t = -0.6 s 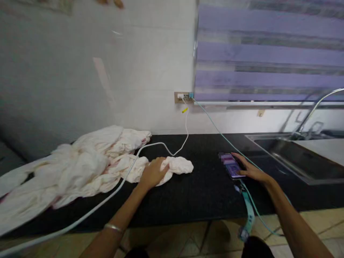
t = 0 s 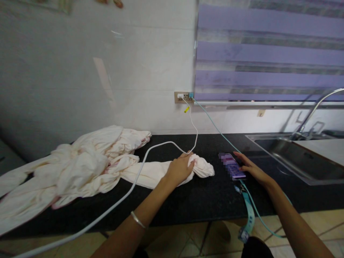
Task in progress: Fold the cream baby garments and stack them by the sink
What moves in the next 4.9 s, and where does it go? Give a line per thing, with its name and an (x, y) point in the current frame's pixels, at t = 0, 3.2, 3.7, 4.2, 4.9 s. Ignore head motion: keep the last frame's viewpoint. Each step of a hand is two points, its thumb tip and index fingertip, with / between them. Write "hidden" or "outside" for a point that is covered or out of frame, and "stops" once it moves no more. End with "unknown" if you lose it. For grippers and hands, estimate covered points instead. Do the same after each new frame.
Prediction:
cream baby pants with pink trim: (168, 172) (176, 171) (190, 174) (198, 174) (200, 175)
right hand: (239, 169)/(234, 153) (194, 162)/(197, 168) (224, 159)/(224, 154) (232, 157)/(229, 159) (234, 157)/(233, 155)

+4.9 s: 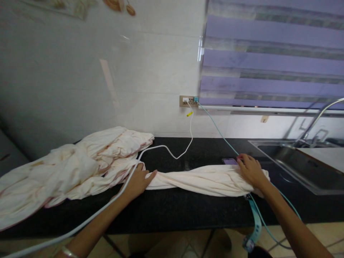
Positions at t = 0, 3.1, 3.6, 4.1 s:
cream baby pants with pink trim: (204, 180) (196, 176) (192, 177) (186, 178)
right hand: (239, 162)/(238, 160) (234, 169)/(232, 168) unknown

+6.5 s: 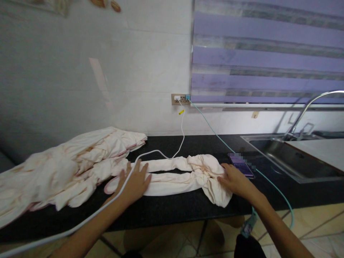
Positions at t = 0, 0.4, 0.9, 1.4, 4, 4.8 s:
cream baby pants with pink trim: (180, 177) (182, 176) (183, 176) (181, 175) (191, 166) (190, 171)
left hand: (155, 176)/(153, 166) (181, 176)/(180, 167) (179, 176)/(179, 169) (178, 176)/(173, 178) unknown
right hand: (219, 178)/(219, 169) (225, 167)/(221, 171) (233, 165)/(229, 166) (214, 181)/(215, 164) (233, 145)/(225, 136) (225, 150)/(232, 155)

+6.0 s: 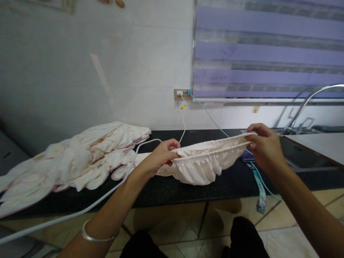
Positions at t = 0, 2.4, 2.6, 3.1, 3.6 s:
cream baby pants with pink trim: (196, 163) (194, 170) (190, 170) stops
left hand: (182, 157)/(180, 150) (196, 160)/(196, 156) (180, 156)/(179, 154) (163, 155)/(161, 153) (202, 170)/(202, 162)

